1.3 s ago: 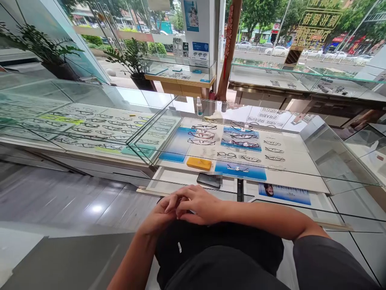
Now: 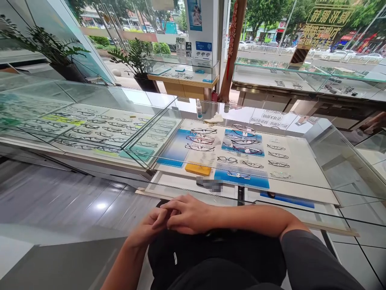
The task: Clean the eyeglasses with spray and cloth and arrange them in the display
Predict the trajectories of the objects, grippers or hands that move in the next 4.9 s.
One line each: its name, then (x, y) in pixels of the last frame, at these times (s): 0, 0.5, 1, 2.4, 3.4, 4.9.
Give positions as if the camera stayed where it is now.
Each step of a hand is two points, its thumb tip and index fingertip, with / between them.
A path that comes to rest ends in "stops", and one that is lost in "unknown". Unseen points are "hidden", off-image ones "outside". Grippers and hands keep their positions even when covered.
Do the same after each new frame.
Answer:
white drawer with wooden front edge: (242, 201) (241, 195) (246, 195) stops
left hand: (168, 222)/(151, 228) (172, 214)/(156, 219) (177, 189)/(169, 200) (207, 218)/(214, 226) (203, 203)/(206, 211) (247, 121)/(241, 126)
right hand: (171, 229)/(169, 225) (174, 221)/(172, 218) (185, 191)/(185, 191) (203, 211)/(210, 208) (209, 201)/(213, 204) (249, 122)/(251, 131)

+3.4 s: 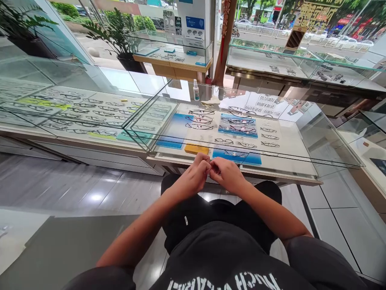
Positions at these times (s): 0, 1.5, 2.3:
left hand: (204, 171)/(207, 175) (241, 101)/(236, 107) (235, 98)/(231, 102)
right hand: (208, 171)/(213, 173) (243, 102)/(245, 111) (236, 97)/(237, 102)

